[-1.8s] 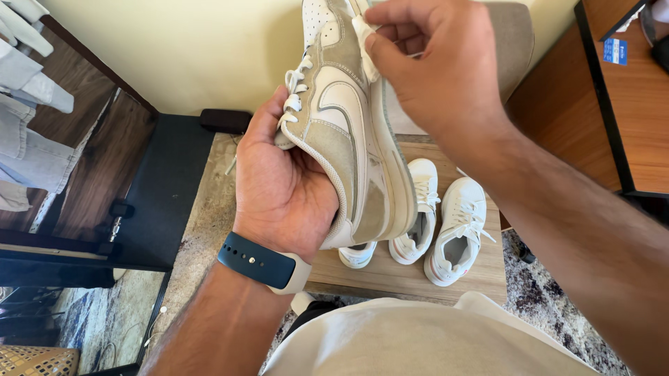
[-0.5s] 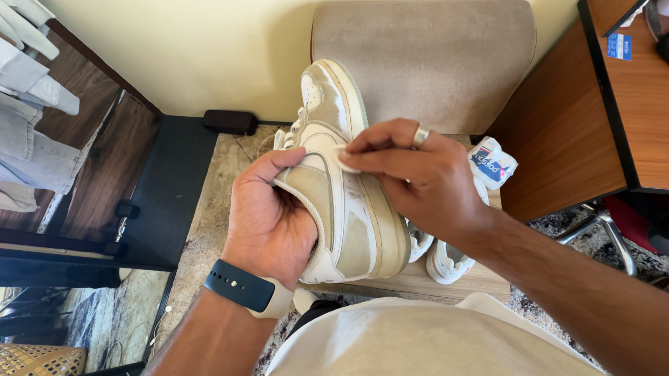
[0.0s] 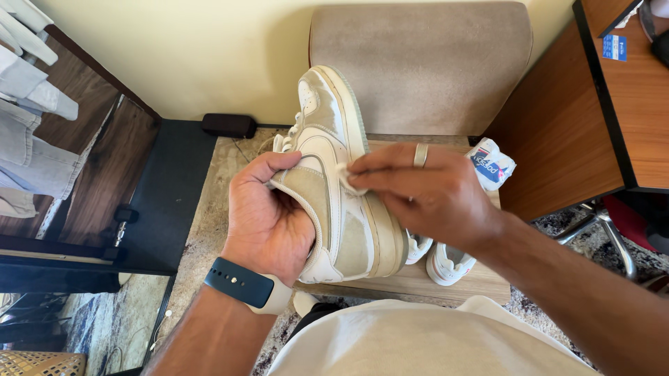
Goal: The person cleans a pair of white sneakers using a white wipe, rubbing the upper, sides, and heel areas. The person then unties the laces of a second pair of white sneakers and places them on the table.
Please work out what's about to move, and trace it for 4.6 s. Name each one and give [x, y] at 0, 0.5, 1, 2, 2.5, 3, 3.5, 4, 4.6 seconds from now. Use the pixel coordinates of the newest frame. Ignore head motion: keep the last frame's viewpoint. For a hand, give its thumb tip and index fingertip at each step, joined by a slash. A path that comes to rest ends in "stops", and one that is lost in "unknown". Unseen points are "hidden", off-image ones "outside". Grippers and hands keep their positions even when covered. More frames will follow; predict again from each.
white and beige Nike sneaker: [337, 180] [337, 180] [333, 184] [341, 204] [340, 204] [338, 198] [335, 192] [336, 193] [344, 194]
small white wipe: [349, 179] [353, 179] [394, 173] [360, 197] [359, 186] [351, 182] [344, 193] [341, 202] [345, 206]
left hand: [292, 151]/[318, 136] [296, 153]/[319, 137] [311, 175]/[330, 170] [314, 165]/[339, 168] [313, 161]/[339, 166] [315, 154]/[334, 158] [315, 150]/[333, 154] [319, 150]/[336, 154] [332, 150]/[348, 154]
right hand: [371, 188]/[353, 183] [374, 189]/[356, 181] [398, 177]/[398, 168] [380, 194]/[359, 189] [375, 182]/[355, 192] [367, 184]/[347, 186] [364, 182]/[347, 187] [375, 189]/[356, 195] [380, 192]/[360, 197]

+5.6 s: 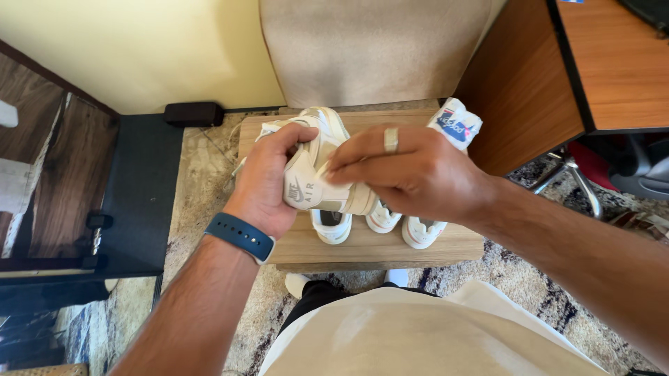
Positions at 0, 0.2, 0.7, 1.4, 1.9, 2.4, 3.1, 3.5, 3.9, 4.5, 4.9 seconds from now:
white and beige Nike sneaker: [317, 167] [327, 167] [325, 165] [328, 147] [305, 141] [277, 139] [283, 161] [294, 159] [304, 152] [304, 148] [305, 146]
small white wipe: [328, 174] [342, 156] [343, 145] [343, 125] [312, 121] [264, 150] [286, 154] [306, 142] [310, 146] [306, 145] [306, 152]
left hand: [307, 129]/[318, 131] [310, 125]/[321, 127] [307, 123]/[318, 125] [312, 102]/[325, 105] [294, 97]/[311, 102] [271, 100]/[287, 105] [261, 121]/[272, 121] [268, 120]/[282, 120] [287, 112]/[298, 113] [293, 105]/[304, 107] [290, 103]/[303, 108]
right hand: [360, 166]/[340, 172] [361, 156]/[341, 158] [366, 146]/[339, 143] [364, 122]/[335, 118] [335, 120]/[305, 115] [296, 141]/[270, 146] [313, 141]/[285, 150] [332, 135]/[303, 140] [341, 135]/[311, 141] [344, 127]/[310, 134] [338, 145]/[309, 153]

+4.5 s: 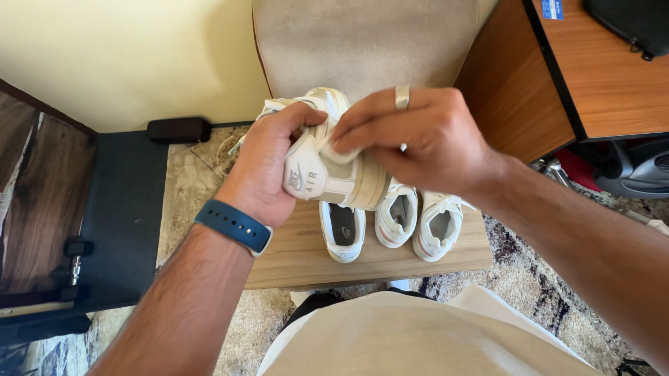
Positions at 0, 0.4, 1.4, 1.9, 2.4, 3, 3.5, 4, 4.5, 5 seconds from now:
white and beige Nike sneaker: [327, 155] [329, 153] [340, 123] [358, 111] [380, 132] [370, 127] [357, 132] [359, 138] [363, 134] [361, 126]
small white wipe: [337, 151] [339, 158] [371, 112] [407, 85] [382, 60] [385, 89] [358, 82] [367, 114] [385, 97] [382, 127]
left hand: [317, 112]/[326, 114] [315, 111]/[325, 115] [312, 106]/[320, 105] [335, 54]/[350, 65] [343, 28]/[367, 56] [312, 32]/[335, 53] [288, 51]/[308, 65] [294, 58]/[313, 69] [289, 47]/[308, 59] [291, 43]/[308, 59]
right hand: [373, 132]/[343, 140] [370, 150]/[344, 159] [391, 112]/[370, 105] [423, 84]/[407, 70] [429, 70]/[405, 51] [399, 110]/[382, 85] [381, 114]/[365, 89] [383, 126]/[367, 104] [403, 109]/[390, 90] [396, 142]/[384, 119]

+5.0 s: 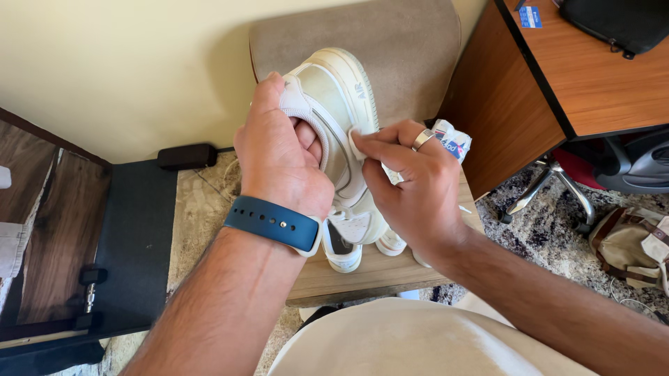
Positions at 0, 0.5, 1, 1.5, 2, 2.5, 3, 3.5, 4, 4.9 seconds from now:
white and beige Nike sneaker: [340, 144] [341, 165] [339, 159] [326, 143] [326, 140] [327, 139] [326, 134] [335, 147] [330, 144] [333, 133]
small white wipe: [356, 144] [339, 129] [353, 133] [336, 157] [338, 141] [339, 137] [327, 163] [362, 142] [396, 78] [358, 83]
left hand: [269, 76]/[286, 88] [253, 101]/[280, 98] [242, 100]/[263, 97] [249, 104]/[266, 103] [247, 103]/[263, 103] [250, 101]/[265, 100] [247, 104]/[263, 102] [265, 89]/[287, 106] [296, 110]/[302, 110] [277, 90]/[297, 91]
right hand: [371, 156]/[357, 137] [353, 136]/[344, 118] [355, 144]/[353, 124] [345, 158]/[335, 147] [351, 160]/[344, 146] [349, 162]/[343, 146] [345, 170]/[335, 154] [373, 158]/[370, 144] [409, 94]/[403, 81] [378, 106]/[385, 108]

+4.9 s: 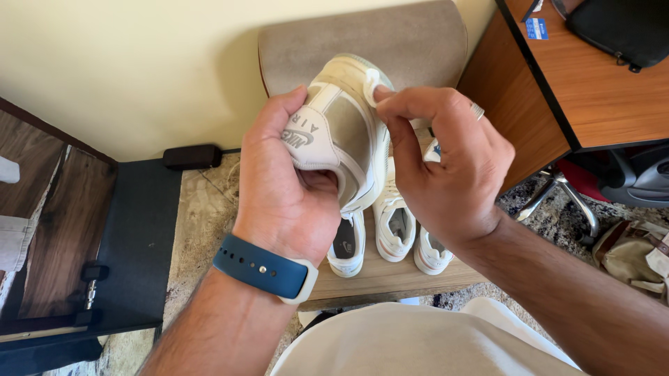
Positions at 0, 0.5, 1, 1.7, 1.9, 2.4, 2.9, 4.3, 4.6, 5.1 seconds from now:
white and beige Nike sneaker: [345, 136] [344, 130] [334, 124] [309, 119] [306, 120] [306, 120] [400, 134] [297, 159] [294, 161] [305, 145]
small white wipe: [373, 88] [384, 114] [377, 115] [357, 137] [349, 137] [363, 149] hidden [309, 131] [301, 133] [331, 141]
left hand: [291, 91]/[311, 93] [284, 87]/[302, 91] [266, 70]/[282, 72] [224, 89]/[244, 80] [225, 92]/[246, 82] [220, 89]/[241, 79] [377, 247]/[380, 213] [350, 225]/[362, 207] [358, 219]/[366, 203] [358, 209]/[367, 185]
right hand: [392, 111]/[400, 113] [395, 125]/[396, 129] [392, 142]/[396, 141] [368, 153]/[401, 122] [364, 153]/[398, 122] [367, 160]/[392, 133] [391, 131]/[366, 129] [344, 122]/[323, 120] [353, 124]/[321, 124] [367, 142]/[340, 136]

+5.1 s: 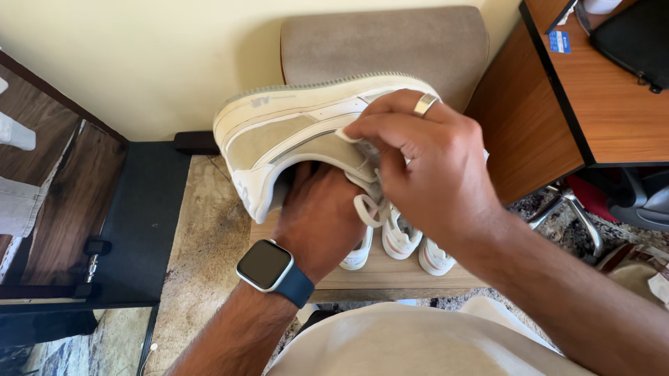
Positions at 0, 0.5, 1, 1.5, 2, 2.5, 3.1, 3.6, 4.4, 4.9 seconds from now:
white and beige Nike sneaker: [319, 138] [317, 139] [316, 141] [321, 138] [324, 156] [329, 166] [271, 202] [291, 205] stops
small white wipe: [347, 135] [353, 118] [329, 124] [359, 131] [392, 113] [402, 151] [431, 181] [430, 174] [426, 163] [426, 163]
left hand: [366, 206]/[377, 182] [368, 206]/[377, 181] [366, 207]/[376, 184] [369, 206]/[374, 189] [386, 203]/[379, 181] [370, 195]/[367, 181] [262, 191]/[265, 186] [296, 196]/[302, 196] [290, 226]/[292, 224] [329, 252]/[295, 236]
right hand: [383, 139]/[357, 130] [378, 127]/[355, 118] [356, 126]/[331, 119] [392, 132]/[369, 127] [423, 118]/[407, 108] [419, 148]/[406, 137] [437, 186]/[437, 178] [439, 175]/[440, 171] [459, 168]/[457, 162] [443, 244]/[448, 204]

